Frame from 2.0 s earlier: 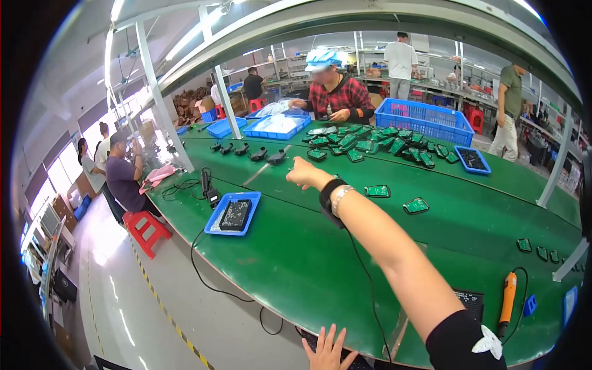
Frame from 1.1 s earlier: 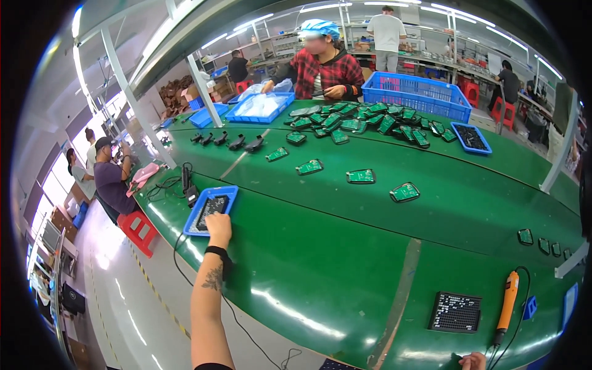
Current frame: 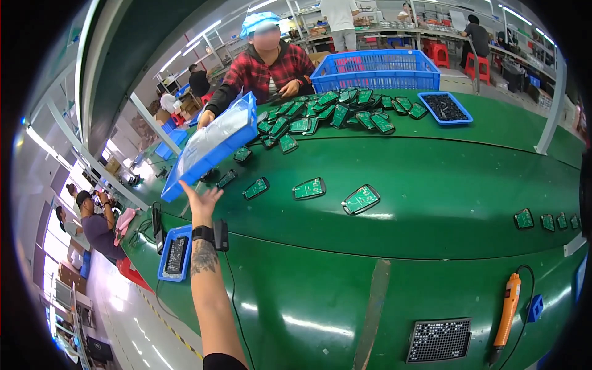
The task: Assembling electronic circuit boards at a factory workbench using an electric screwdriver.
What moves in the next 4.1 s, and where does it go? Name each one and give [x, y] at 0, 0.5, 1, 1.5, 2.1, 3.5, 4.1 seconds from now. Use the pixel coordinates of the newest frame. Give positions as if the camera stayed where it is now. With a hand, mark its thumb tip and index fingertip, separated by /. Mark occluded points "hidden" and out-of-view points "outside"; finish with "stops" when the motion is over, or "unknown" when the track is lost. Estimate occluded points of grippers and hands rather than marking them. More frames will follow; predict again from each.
large blue tray of clear covers: [213, 144] [209, 180] [278, 298] [264, 295] [230, 287] [219, 280] [219, 280]
green circuit board in black housing: [361, 199] [361, 199] [361, 199] [361, 199] [361, 199] hidden [395, 365]
left hand: [184, 180]/[198, 186] [174, 222]/[175, 223] [204, 322]/[209, 311] [206, 294]/[211, 290] [177, 296]/[171, 280] [208, 183]/[203, 181] [269, 252]/[272, 241]
right hand: outside outside outside [332, 341]/[337, 315] [246, 341]/[268, 325] [317, 226]/[320, 228] outside

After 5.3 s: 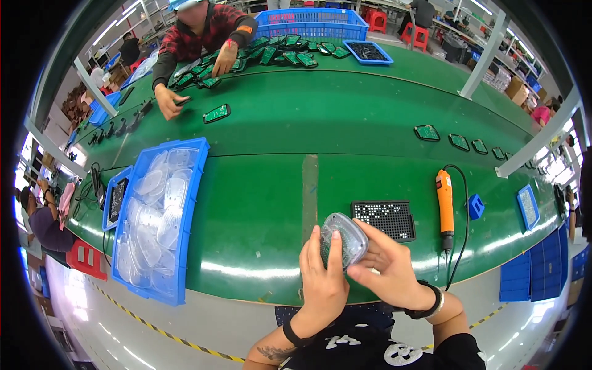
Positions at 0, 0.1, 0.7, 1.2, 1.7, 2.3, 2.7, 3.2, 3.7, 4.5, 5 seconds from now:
green circuit board in black housing: [344, 240] [347, 241] [344, 263] [324, 269] [264, 106] [246, 111] stops
clear plastic cover: [342, 240] [346, 240] [344, 263] [324, 269] [264, 106] [246, 111] stops
green circuit board in black housing: hidden hidden hidden hidden hidden [309, 67] [309, 65] [296, 132] [316, 242] [305, 265] [299, 265]
clear plastic cover: hidden hidden hidden hidden hidden hidden hidden [221, 223] [286, 264] [293, 272] [290, 275]
left hand: [335, 258]/[333, 232] [342, 262]/[339, 234] [331, 250]/[333, 238] [309, 251]/[318, 244] [242, 254]/[231, 237] [166, 254]/[151, 242] [162, 248]/[152, 249] [207, 235]/[206, 224] [254, 256]/[261, 236] [289, 223]/[318, 212] [285, 224]/[316, 211]
right hand: [351, 271]/[348, 237] [355, 250]/[356, 220] [356, 256]/[351, 240] [336, 256]/[333, 250] [280, 112]/[293, 116] [316, 82]/[319, 69] [320, 75]/[320, 72] [322, 125]/[309, 120] [360, 214]/[336, 212] [323, 245]/[299, 250] [320, 239]/[296, 244]

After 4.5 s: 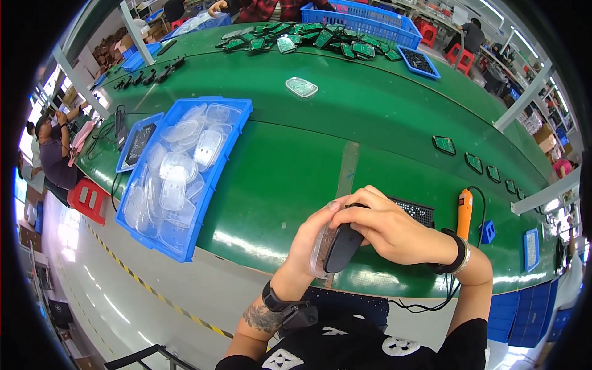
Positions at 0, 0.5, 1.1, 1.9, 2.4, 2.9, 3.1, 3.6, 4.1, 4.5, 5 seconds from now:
green circuit board in black housing: [344, 242] [338, 242] [337, 240] [333, 231] [317, 204] [324, 189] [319, 206] [306, 208] [319, 208] [316, 209] [319, 216]
clear plastic cover: [322, 250] [321, 251] [325, 247] [320, 240] [313, 207] [322, 192] [319, 207] [315, 212] [319, 208] [316, 210] [319, 216]
left hand: [331, 200]/[357, 197] [330, 199]/[358, 195] [336, 193]/[355, 183] [329, 189]/[350, 183] [295, 176]/[295, 167] [309, 196]/[283, 165] [311, 209]/[294, 160] [248, 234]/[277, 167] [315, 206]/[305, 176] [314, 202]/[309, 191] [301, 195]/[303, 192]
right hand: [359, 228]/[337, 227] [358, 221]/[337, 222] [355, 215]/[343, 218] [341, 238]/[330, 217] [327, 254]/[322, 213] [355, 211]/[353, 177] [354, 222]/[343, 190] [321, 257]/[343, 193] [310, 259]/[346, 196] [333, 229]/[341, 208] [326, 232]/[323, 217]

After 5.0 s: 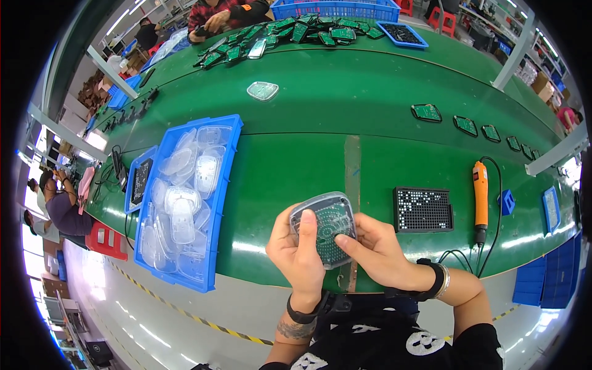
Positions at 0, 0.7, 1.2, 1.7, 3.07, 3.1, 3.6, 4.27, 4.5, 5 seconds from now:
green circuit board in black housing: [326, 229] [305, 86] [291, 79] stops
clear plastic cover: [326, 229] [305, 86] [291, 79] stops
green circuit board in black housing: hidden hidden [352, 47] [336, 35] [352, 245] [349, 247] [348, 245] [371, 203] [371, 213] [350, 238]
clear plastic cover: hidden hidden hidden hidden [345, 271] [346, 272] [348, 245] [371, 203] [371, 213] [350, 238]
left hand: [303, 213]/[305, 207] [273, 219]/[252, 202] [203, 245]/[188, 238] [198, 245]/[180, 245] [349, 266]/[325, 242] [346, 266]/[322, 242] [336, 255]/[316, 217] [357, 243]/[346, 217] [354, 249]/[349, 225] [321, 232]/[334, 219]
right hand: [337, 242]/[332, 227] [304, 80]/[308, 89] [347, 49]/[355, 39] [331, 45]/[329, 37] [368, 239]/[337, 221] [367, 241]/[334, 220] [361, 255]/[341, 239] [367, 235]/[364, 208] [370, 233]/[364, 210] [357, 248]/[346, 226]

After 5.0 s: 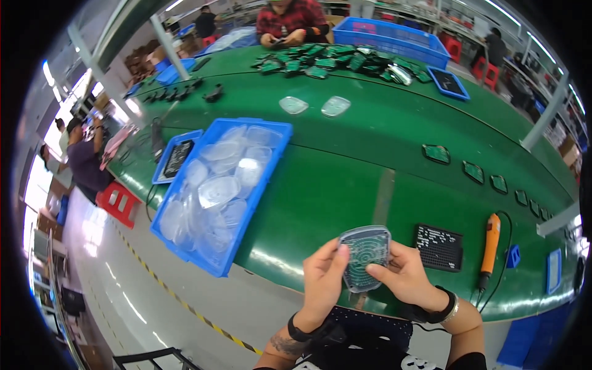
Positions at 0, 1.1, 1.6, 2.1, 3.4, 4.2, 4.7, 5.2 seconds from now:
green circuit board in black housing: [364, 258] [367, 129] stops
clear plastic cover: [364, 258] [367, 129] stops
orange electric screwdriver: [489, 248] [489, 248] [489, 248] [486, 249] [523, 202] [510, 213] [501, 215] [498, 216]
green circuit board in black housing: [436, 154] [436, 154] [436, 154] [436, 154] [434, 148] [437, 278] [429, 286] [429, 283]
left hand: [344, 245]/[356, 237] [318, 253]/[319, 238] [382, 294]/[385, 271] [413, 206]/[415, 181] [422, 166]/[425, 140] [412, 306]/[424, 286] [414, 312]/[421, 297] unknown
right hand: [370, 267]/[365, 246] [399, 144]/[403, 141] [554, 311]/[557, 310] [481, 253]/[495, 243] [518, 199]/[530, 184] [492, 216]/[512, 194] [489, 214]/[508, 193] [490, 215]/[508, 192]

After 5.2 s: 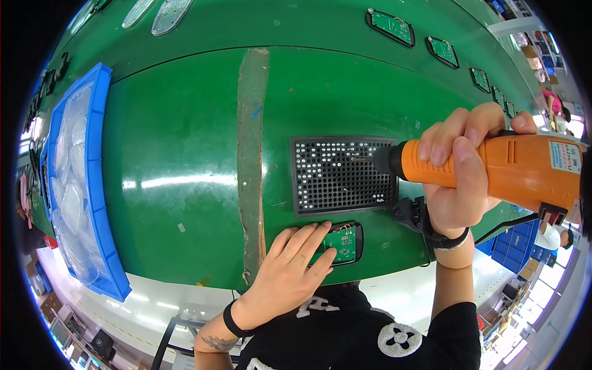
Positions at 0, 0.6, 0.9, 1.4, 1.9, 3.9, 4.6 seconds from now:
orange electric screwdriver: [486, 167] [476, 263] [459, 351] [394, 359] [387, 351] hidden [253, 287]
green circuit board in black housing: [332, 243] [329, 242] [331, 243] [328, 241] [327, 240] hidden [313, 242]
right hand: [460, 145]/[515, 106] [475, 173]/[526, 95] [504, 343]/[554, 313] [393, 349]/[447, 347] [388, 344]/[442, 341] unknown

